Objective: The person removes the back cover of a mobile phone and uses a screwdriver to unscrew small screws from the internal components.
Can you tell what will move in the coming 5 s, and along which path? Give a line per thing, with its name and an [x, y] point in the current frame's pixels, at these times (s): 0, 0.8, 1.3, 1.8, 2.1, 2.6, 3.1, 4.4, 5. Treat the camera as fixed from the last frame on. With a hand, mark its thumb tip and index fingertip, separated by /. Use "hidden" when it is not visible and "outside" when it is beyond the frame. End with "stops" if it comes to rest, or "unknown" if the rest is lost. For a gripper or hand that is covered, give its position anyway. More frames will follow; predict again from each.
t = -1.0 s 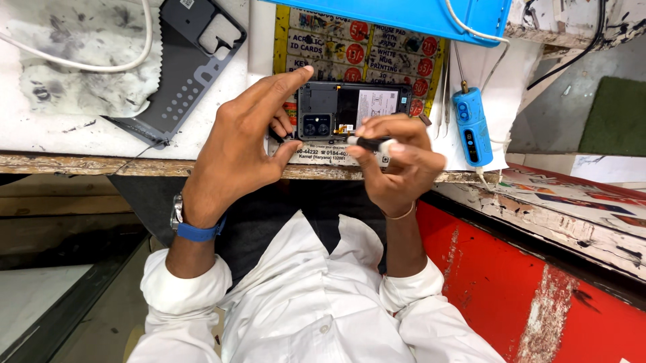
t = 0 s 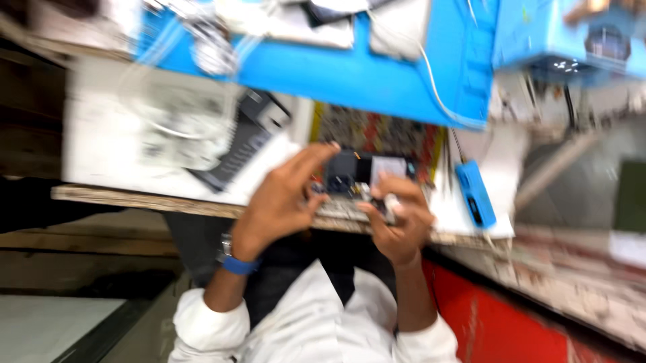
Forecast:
black and white precision screwdriver: [381, 204] [352, 189] [375, 182] [376, 190] [376, 191] [389, 193] [385, 177] [431, 181] [363, 190]
left hand: [322, 199]/[335, 144] [305, 202]/[316, 147] [324, 194]/[334, 138] [325, 202]/[336, 148] [325, 202]/[336, 147] [326, 201]/[337, 147] [333, 199]/[334, 176] [454, 76]/[447, 75] [312, 190]/[324, 153]
right hand: [360, 202]/[397, 198] [343, 202]/[366, 193] [362, 195]/[390, 186] [362, 202]/[386, 192] [362, 200]/[390, 189] [372, 195]/[411, 189] [364, 187]/[408, 171] [408, 189]/[460, 179] [346, 196]/[382, 188]

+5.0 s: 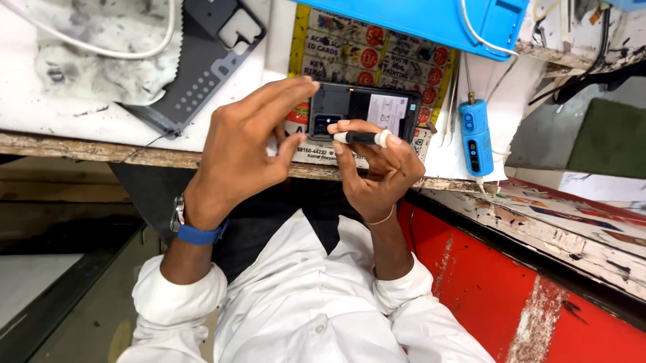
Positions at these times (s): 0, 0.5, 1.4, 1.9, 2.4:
black and white precision screwdriver: [359, 137] [327, 149] [335, 134] [332, 130] [339, 129]
left hand: [295, 136]/[311, 87] [293, 141]/[316, 82] stops
right hand: [336, 144]/[386, 136] [306, 157]/[337, 151] [323, 150]/[354, 132] [320, 149]/[346, 129] [323, 152]/[354, 132]

